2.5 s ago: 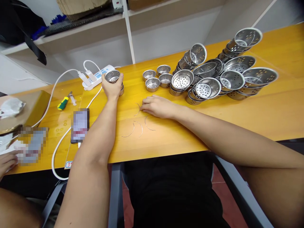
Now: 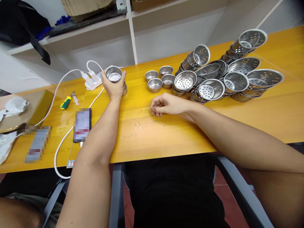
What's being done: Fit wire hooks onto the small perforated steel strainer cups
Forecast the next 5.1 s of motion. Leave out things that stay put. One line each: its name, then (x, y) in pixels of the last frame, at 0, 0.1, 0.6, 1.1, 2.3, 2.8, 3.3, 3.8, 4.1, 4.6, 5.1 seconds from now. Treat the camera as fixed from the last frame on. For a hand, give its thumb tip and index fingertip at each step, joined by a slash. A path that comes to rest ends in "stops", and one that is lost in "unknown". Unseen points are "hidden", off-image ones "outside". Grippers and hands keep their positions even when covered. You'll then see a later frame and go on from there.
small perforated steel strainer cup: (116, 73) (115, 73) (145, 80) (148, 81) (149, 81) (149, 84) (157, 89) (154, 87) stops
thin curved wire hook: (146, 108) (146, 111) (153, 101) (163, 84) (166, 85) (162, 81) (162, 81) (160, 83) (158, 87) (158, 90) (158, 90)
right hand: (150, 114)/(153, 113) (149, 117)/(152, 115) (151, 104)/(152, 102) (162, 79)/(160, 77) (165, 76)/(163, 74) (157, 82)/(160, 81) (156, 85)/(160, 85) (157, 85)/(159, 86) (159, 92)/(160, 88) (157, 93)/(160, 92) (156, 93)/(158, 92)

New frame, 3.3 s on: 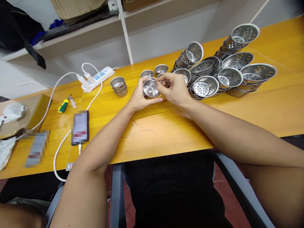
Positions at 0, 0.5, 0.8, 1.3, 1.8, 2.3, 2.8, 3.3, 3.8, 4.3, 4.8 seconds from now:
small perforated steel strainer cup: (152, 89) (148, 87) (147, 88) (148, 88) (147, 89) (144, 86) (145, 86) (146, 86) stops
thin curved wire hook: (155, 81) (153, 83) (151, 87) (151, 90) (151, 90) (151, 88) (150, 89) (149, 88) (149, 88) (147, 89) (147, 89)
left hand: (160, 103)/(150, 80) (155, 97)/(151, 81) (155, 99)/(150, 82) (156, 99)/(150, 84) (155, 99)/(150, 84) (151, 95)/(144, 80) (151, 95)/(144, 78) (153, 97)/(145, 79) (153, 96)/(144, 79) (155, 98)/(146, 79) (155, 99)/(146, 79)
right hand: (150, 85)/(155, 84) (150, 85)/(152, 86) (152, 92)/(154, 88) (150, 93)/(155, 91) (149, 93)/(152, 92) (149, 92)/(147, 86) (147, 95)/(146, 88) (146, 96)/(146, 89) (146, 94)/(145, 89) (145, 95)/(143, 91) (146, 99)/(143, 92)

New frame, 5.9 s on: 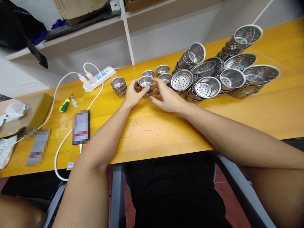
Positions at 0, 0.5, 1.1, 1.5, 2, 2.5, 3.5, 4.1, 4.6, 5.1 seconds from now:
small perforated steel strainer cup: (146, 82) (148, 84) (153, 79) stops
small perforated steel strainer cup: (118, 83) (118, 83) (118, 83) (118, 80) (119, 80) (121, 81) (122, 76) (139, 82) (145, 84) (150, 87)
small perforated steel strainer cup: (120, 90) (120, 90) (120, 90) (120, 90) (126, 89) (127, 89) hidden (123, 85) stops
thin curved wire hook: (150, 130) (150, 130) (150, 130) (150, 130) (150, 130) (147, 129) (142, 116) (157, 82) stops
left hand: (150, 88)/(143, 79) (150, 92)/(143, 78) (138, 83)/(129, 70) (126, 82)/(115, 77) (127, 80)/(120, 78) (131, 81)/(121, 78) (131, 80)/(115, 66) (148, 88)/(134, 73) (153, 92)/(142, 76) (158, 98)/(148, 79)
right hand: (150, 98)/(147, 81) (152, 97)/(150, 85) (150, 100)/(145, 93) (149, 102)/(146, 96) (147, 104)/(144, 102) (152, 129)/(151, 130) (151, 118)/(144, 115) (154, 81)/(154, 80) (156, 79)/(157, 82) (151, 83)/(155, 84)

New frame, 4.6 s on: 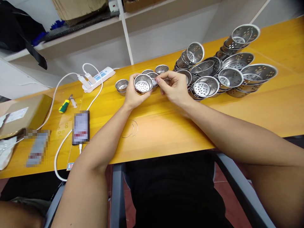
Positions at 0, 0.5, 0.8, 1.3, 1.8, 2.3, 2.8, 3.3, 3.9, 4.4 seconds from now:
small perforated steel strainer cup: (143, 84) (148, 87) (150, 89) (151, 89) (151, 90) (145, 87) (147, 88) (147, 89) (146, 86) (146, 86)
thin curved wire hook: (156, 83) (156, 82) (157, 82) (157, 83) (157, 83) (152, 86) (152, 89) (151, 92) (149, 89) (147, 90)
left hand: (152, 92)/(141, 76) (158, 98)/(147, 79) (161, 102)/(150, 81) (162, 101)/(151, 82) (161, 100)/(150, 82) (151, 93)/(148, 83) (155, 97)/(148, 82) (154, 98)/(148, 83) (153, 95)/(144, 79) (153, 97)/(145, 79)
right hand: (155, 79)/(156, 82) (150, 83)/(154, 84) (151, 84)/(155, 84) (151, 84)/(155, 85) (151, 83)/(155, 83) (151, 90)/(151, 86) (151, 96)/(155, 90) (151, 96)/(152, 93) (148, 93)/(146, 92) (146, 99)/(143, 90)

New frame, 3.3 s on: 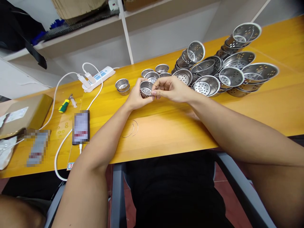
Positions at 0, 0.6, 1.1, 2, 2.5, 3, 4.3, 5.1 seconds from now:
small perforated steel strainer cup: (147, 89) (145, 86) (145, 86) (142, 75) (151, 73) stops
thin curved wire hook: (138, 126) (138, 126) (138, 126) (138, 126) (138, 126) (138, 126) (135, 126) (149, 117)
thin curved wire hook: (131, 134) (131, 134) (131, 134) (131, 134) (131, 134) (131, 134) (131, 134) (149, 121)
left hand: (154, 98)/(148, 83) (153, 95)/(144, 79) (153, 96)/(145, 79) (146, 84)/(135, 70) (149, 88)/(142, 71) (149, 90)/(144, 73) (132, 85)/(124, 78) (136, 80)/(123, 78)
right hand: (151, 95)/(152, 93) (148, 93)/(146, 92) (146, 98)/(143, 90) (152, 90)/(150, 71) (152, 92)/(149, 77) (150, 91)/(149, 77) (141, 128)/(134, 126) (157, 120)/(155, 123)

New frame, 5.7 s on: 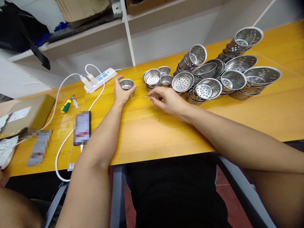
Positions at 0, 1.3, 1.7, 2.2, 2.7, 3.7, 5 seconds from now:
small perforated steel strainer cup: (126, 84) (150, 88) (153, 90) (154, 91) (150, 89) (149, 88) (154, 74)
thin curved wire hook: (151, 98) (160, 87) (160, 88) (160, 86) (156, 89) (156, 86) hidden
left hand: (136, 87)/(122, 77) (158, 97)/(149, 80) (164, 105)/(152, 81) (162, 104)/(153, 82) (157, 99)/(153, 84) (157, 96)/(149, 79) (154, 92)/(142, 72)
right hand: (150, 99)/(147, 99) (154, 84)/(157, 85) (156, 86)/(159, 86) (156, 86)/(158, 86) (156, 96)/(158, 91) (151, 92)/(153, 84) (155, 82)/(154, 79)

